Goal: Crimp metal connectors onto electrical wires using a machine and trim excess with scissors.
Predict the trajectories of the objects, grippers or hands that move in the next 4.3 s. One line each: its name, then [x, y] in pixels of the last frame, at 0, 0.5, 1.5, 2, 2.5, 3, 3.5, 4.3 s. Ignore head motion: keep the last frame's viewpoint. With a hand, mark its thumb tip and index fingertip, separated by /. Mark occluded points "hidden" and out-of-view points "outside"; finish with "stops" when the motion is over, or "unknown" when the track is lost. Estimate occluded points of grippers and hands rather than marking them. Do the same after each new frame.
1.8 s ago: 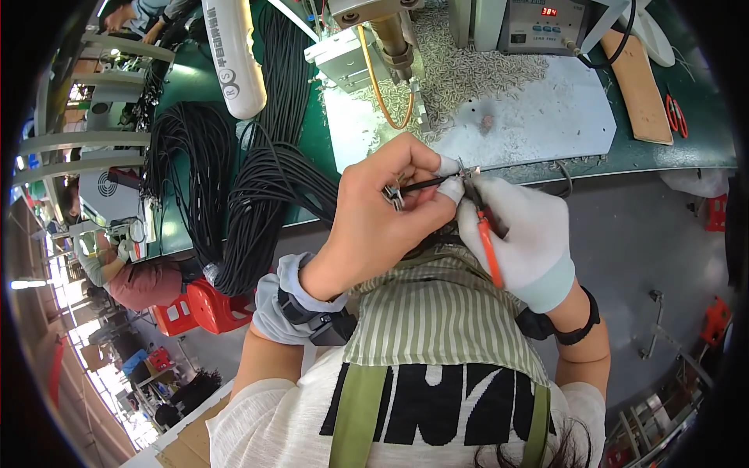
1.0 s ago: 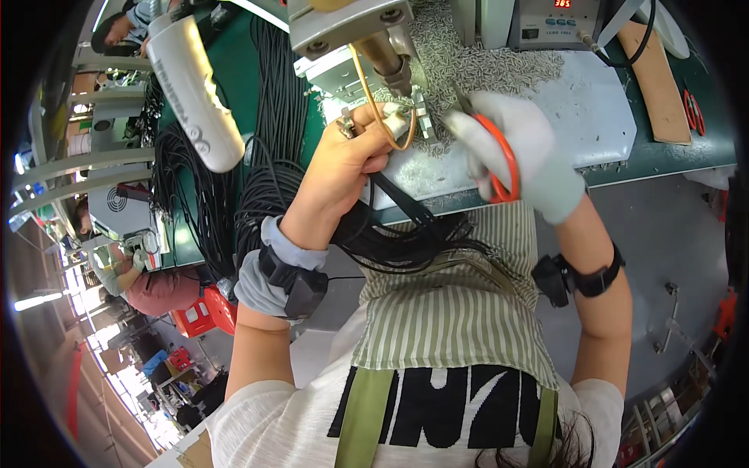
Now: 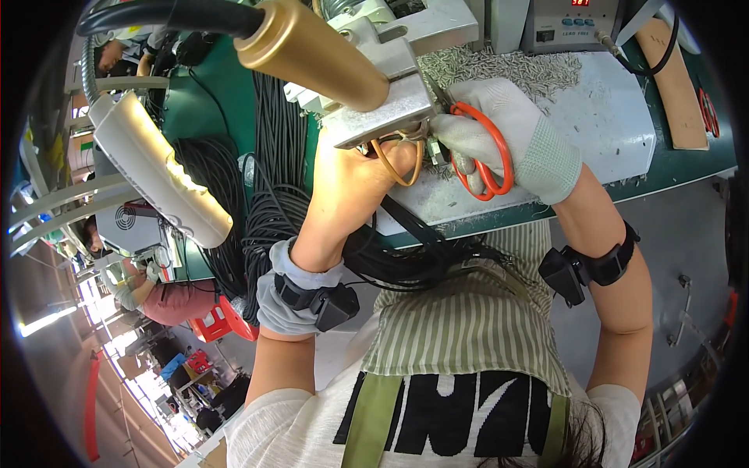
red-handled scissors: [472, 136] [527, 191] [530, 314] [526, 301] [544, 317] [509, 311] [536, 298] [506, 303]
black cable: [398, 213] [386, 223] [419, 184] stops
black cable: hidden hidden [446, 304] [470, 259] [463, 276] [434, 263] [401, 269] [429, 257]
left hand: [413, 147]/[411, 121] [346, 162]/[355, 148] [465, 297]/[474, 289] [492, 280]/[480, 250] [491, 288]/[477, 264] [468, 273]/[450, 259] [422, 231]/[420, 213] [458, 269]/[446, 245]
right hand: [435, 128]/[454, 145] [504, 161]/[503, 161] [514, 292]/[511, 304] [536, 264]/[536, 246] [513, 296]/[522, 286] [485, 282]/[495, 266] [507, 278]/[519, 271] [498, 269]/[503, 249]

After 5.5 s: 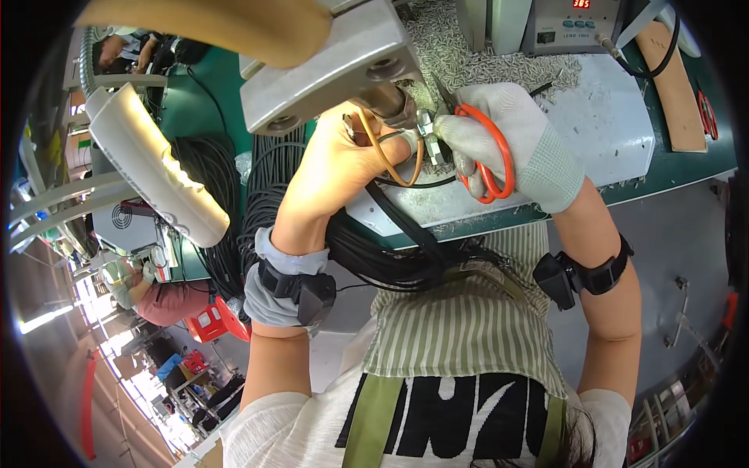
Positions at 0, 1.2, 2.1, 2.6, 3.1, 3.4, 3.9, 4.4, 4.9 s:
red-handled scissors: [474, 138] [503, 160] [503, 289] [484, 286] [505, 308] [571, 256] [495, 139] [479, 168] [512, 160]
black cable: [386, 204] [388, 236] [408, 264] [419, 259] [421, 271] [394, 261] [393, 206] stops
left hand: [407, 142]/[390, 135] [394, 186]/[389, 179] [440, 266]/[429, 248] [450, 259]/[437, 246] [455, 278]/[448, 263] [403, 215]/[408, 202] [408, 148]/[397, 148] [406, 148]/[387, 155] [402, 147]/[386, 153]
right hand: [438, 134]/[462, 150] [476, 144]/[493, 152] [477, 279]/[478, 260] [499, 264]/[496, 231] [509, 268]/[495, 255] [542, 237]/[548, 212] [464, 130]/[479, 151] [478, 164]/[485, 134] [474, 160]/[503, 165]

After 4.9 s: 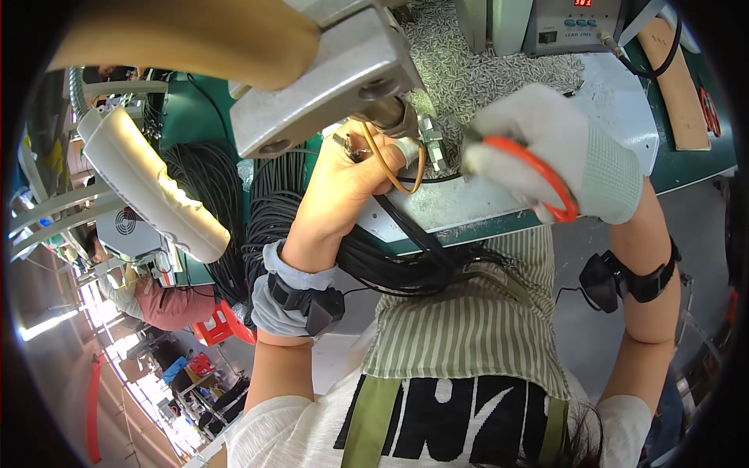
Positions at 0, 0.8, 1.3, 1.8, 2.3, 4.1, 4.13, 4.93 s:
red-handled scissors: [515, 164] [475, 139] [474, 135] [552, 206] [563, 290] [508, 338] [502, 339] [518, 318]
black cable: [392, 211] [392, 212] [389, 208] [459, 214] hidden hidden hidden hidden
black cable: hidden hidden hidden hidden [488, 278] [463, 327] [456, 329] [410, 288]
left hand: [403, 152]/[387, 158] [404, 148]/[402, 151] [399, 144]/[395, 153] [337, 169]/[356, 175] [463, 294]/[470, 255] [453, 316]/[465, 289] [453, 312]/[464, 282] [445, 286]/[435, 263]
right hand: [475, 165]/[506, 169] [438, 133]/[463, 149] [437, 130]/[460, 150] [534, 182]/[530, 193] [538, 277]/[533, 283] [484, 318]/[491, 298] [485, 320]/[494, 296] [507, 294]/[519, 275]

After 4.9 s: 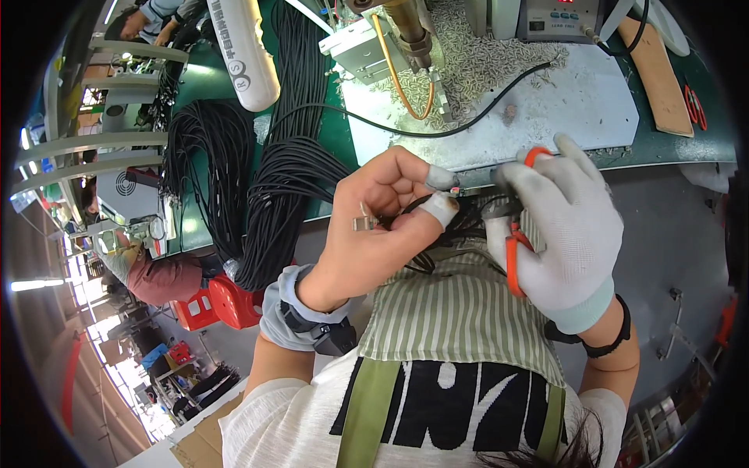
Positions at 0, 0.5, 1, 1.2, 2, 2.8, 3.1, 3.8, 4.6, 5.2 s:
red-handled scissors: [517, 228] [504, 250] [492, 232] [486, 227] [501, 125] [474, 97] [474, 97] [477, 99] [491, 227] [550, 279]
black cable: [414, 205] [437, 218] [426, 191] [427, 189] [403, 172] [403, 162] [404, 162] [403, 161] hidden hidden
black cable: hidden hidden hidden hidden hidden hidden hidden hidden [452, 195] [427, 198]
left hand: [446, 204]/[438, 181] [451, 214]/[453, 197] [455, 190]/[448, 173] [454, 189]/[448, 170] [411, 105]/[410, 109] [419, 110]/[408, 107] [418, 111]/[413, 106] [402, 100]/[403, 103] [461, 212]/[464, 160] [480, 282]/[512, 271]
right hand: [505, 207]/[513, 180] [484, 236]/[486, 222] [491, 217]/[490, 189] [481, 212]/[483, 186] [478, 105]/[492, 127] [446, 86]/[465, 111] [444, 91]/[464, 115] [454, 91]/[467, 110] [468, 210]/[483, 193] [522, 252]/[517, 270]

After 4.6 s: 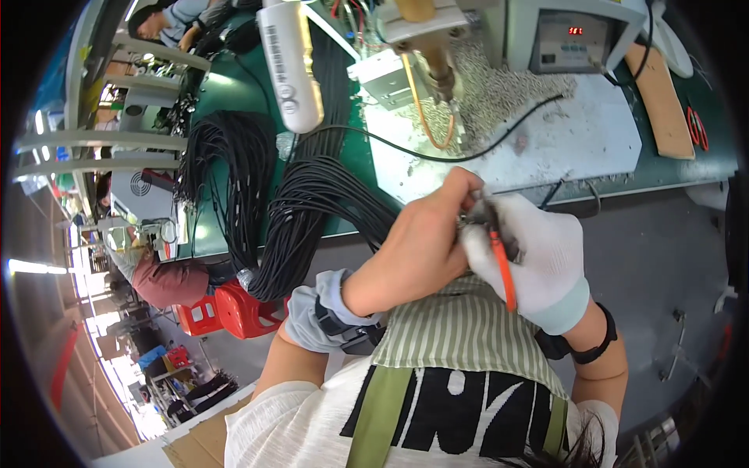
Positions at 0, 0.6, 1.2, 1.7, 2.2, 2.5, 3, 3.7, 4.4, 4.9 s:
red-handled scissors: [497, 248] [551, 297] [495, 234] [500, 260] [498, 265] [496, 258] [515, 167] [482, 128] [495, 137] [596, 225]
black cable: [463, 219] [441, 220] [414, 222] [427, 235] [426, 235] [440, 223] [418, 194] [419, 189] [432, 198] hidden
left hand: [471, 234]/[476, 187] [486, 299]/[516, 289] [452, 236]/[446, 214] [456, 236]/[451, 219] [460, 228]/[455, 210] [459, 233]/[456, 213] [427, 141]/[429, 129] [432, 135]/[423, 132] [437, 137]/[439, 130] [411, 172]/[410, 159]
right hand: [478, 232]/[492, 217] [526, 272]/[521, 289] [491, 213]/[491, 187] [481, 255]/[485, 238] [478, 250]/[489, 240] [488, 238]/[500, 234] [489, 146]/[496, 163] [460, 116]/[476, 140] [466, 115]/[479, 136] [582, 192]/[580, 182]

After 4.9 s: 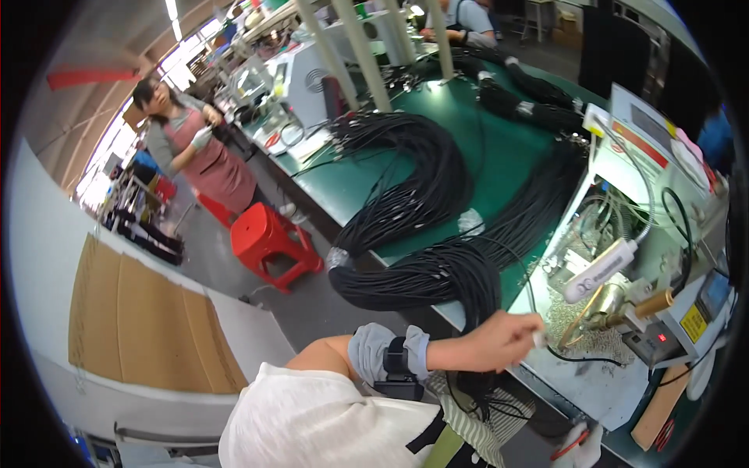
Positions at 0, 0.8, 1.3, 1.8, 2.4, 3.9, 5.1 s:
red-handled scissors: [570, 443] [517, 419] [532, 431] [538, 443] [549, 414] [528, 404] [522, 420]
left hand: [534, 337]/[540, 329] [529, 392]/[544, 386] [514, 410]/[515, 409] [520, 423]/[530, 421] [535, 398]/[546, 388] [531, 380]/[538, 363] [519, 387]/[531, 381]
right hand: [581, 420]/[584, 414] [534, 399]/[534, 394] [538, 412]/[543, 403] [540, 398]/[542, 394] [559, 408]/[567, 401] [540, 397]/[552, 388] [523, 403]/[511, 410]

